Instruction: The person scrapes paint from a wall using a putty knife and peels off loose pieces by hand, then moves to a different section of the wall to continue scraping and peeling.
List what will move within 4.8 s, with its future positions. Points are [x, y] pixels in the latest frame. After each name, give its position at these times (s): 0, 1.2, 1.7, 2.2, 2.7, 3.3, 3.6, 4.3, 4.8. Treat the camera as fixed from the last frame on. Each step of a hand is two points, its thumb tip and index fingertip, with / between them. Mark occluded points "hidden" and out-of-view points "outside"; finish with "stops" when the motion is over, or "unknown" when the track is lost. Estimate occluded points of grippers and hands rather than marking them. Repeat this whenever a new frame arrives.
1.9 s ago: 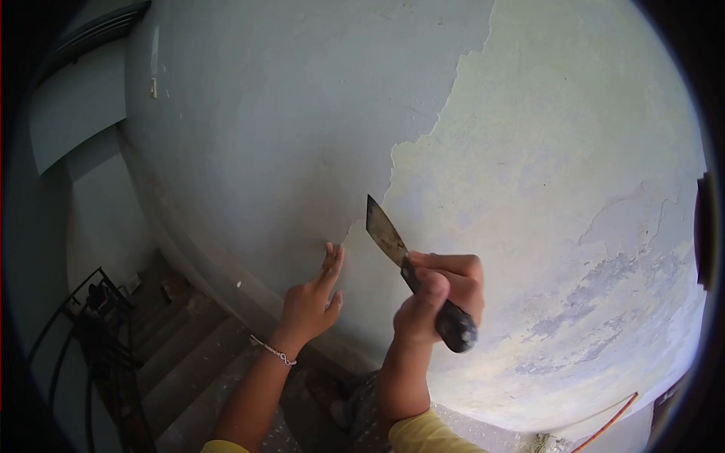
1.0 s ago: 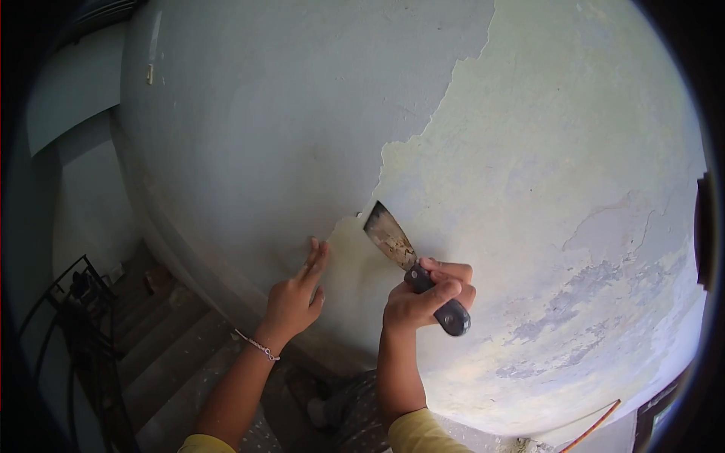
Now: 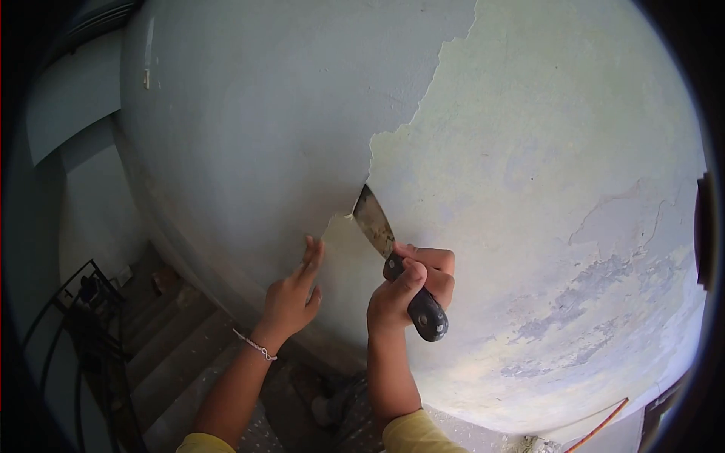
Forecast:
putty knife with black handle: [393, 260] [437, 268] [432, 284] [390, 259] [403, 272] [342, 260] [382, 300] [384, 235] [398, 249]
right hand: [423, 270]/[420, 270] [414, 259]/[422, 267] [417, 321]/[417, 284] [396, 276]/[385, 268] [414, 306]/[398, 283] [324, 264]/[335, 266] [366, 360]/[374, 321] [383, 253]/[383, 245] [428, 281]/[411, 263]

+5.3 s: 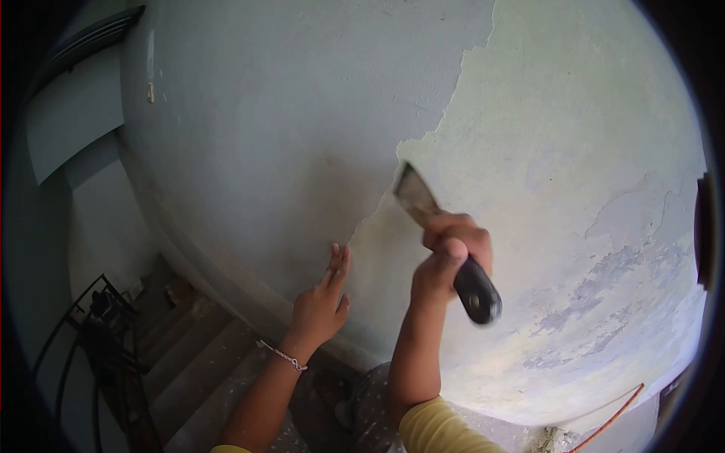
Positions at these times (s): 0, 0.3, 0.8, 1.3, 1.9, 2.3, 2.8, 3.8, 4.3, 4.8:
putty knife with black handle: [442, 236] [482, 261] [431, 229] [458, 260] [420, 252] [421, 276] [375, 290] [432, 281] [422, 242] [433, 244]
right hand: [469, 256]/[449, 242] [506, 269]/[477, 256] [455, 244]/[442, 238] [481, 272]/[457, 259] [423, 249]/[418, 250] [442, 311]/[428, 288] [374, 321]/[379, 294] [454, 313]/[434, 284] [448, 275]/[433, 259] [457, 263]/[437, 251]

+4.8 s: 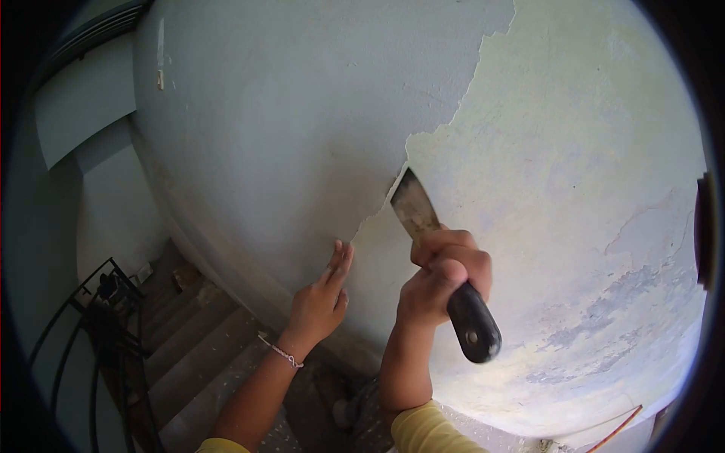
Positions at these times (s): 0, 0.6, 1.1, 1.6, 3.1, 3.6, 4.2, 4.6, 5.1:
putty knife with black handle: [437, 255] [458, 262] [438, 254] [472, 283] [425, 289] [386, 268] [413, 291] [406, 266] [395, 291]
right hand: [462, 281]/[442, 261] [472, 295]/[455, 270] [466, 275]/[445, 258] [482, 309]/[457, 272] [430, 328]/[415, 284] [380, 296]/[387, 270] [403, 306]/[402, 277] [420, 297]/[407, 275] [400, 323]/[395, 290]

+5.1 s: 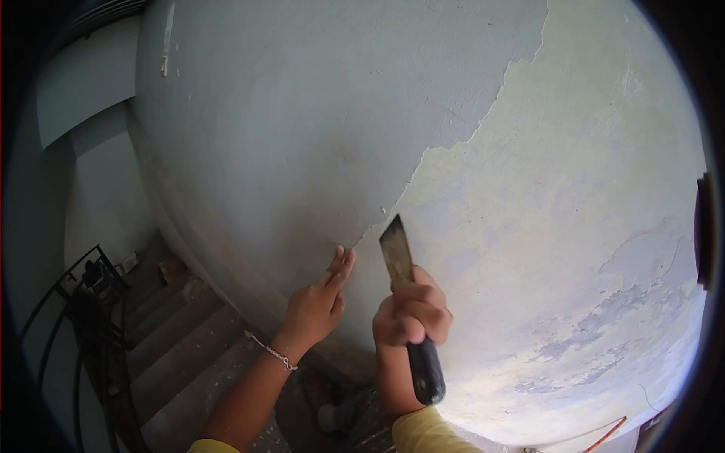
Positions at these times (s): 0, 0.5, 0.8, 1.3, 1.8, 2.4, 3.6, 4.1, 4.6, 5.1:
putty knife with black handle: [408, 301] [414, 278] [417, 286] [406, 300] [431, 281] [416, 288] [423, 296] [392, 294] [406, 280] [421, 299]
right hand: [415, 333]/[405, 300] [424, 325]/[416, 291] [425, 341]/[415, 300] [412, 332]/[403, 296] [432, 319]/[425, 288] [410, 312]/[405, 289] [399, 305]/[401, 283] [385, 317]/[385, 292] [404, 314]/[401, 289] [429, 338]/[416, 300]

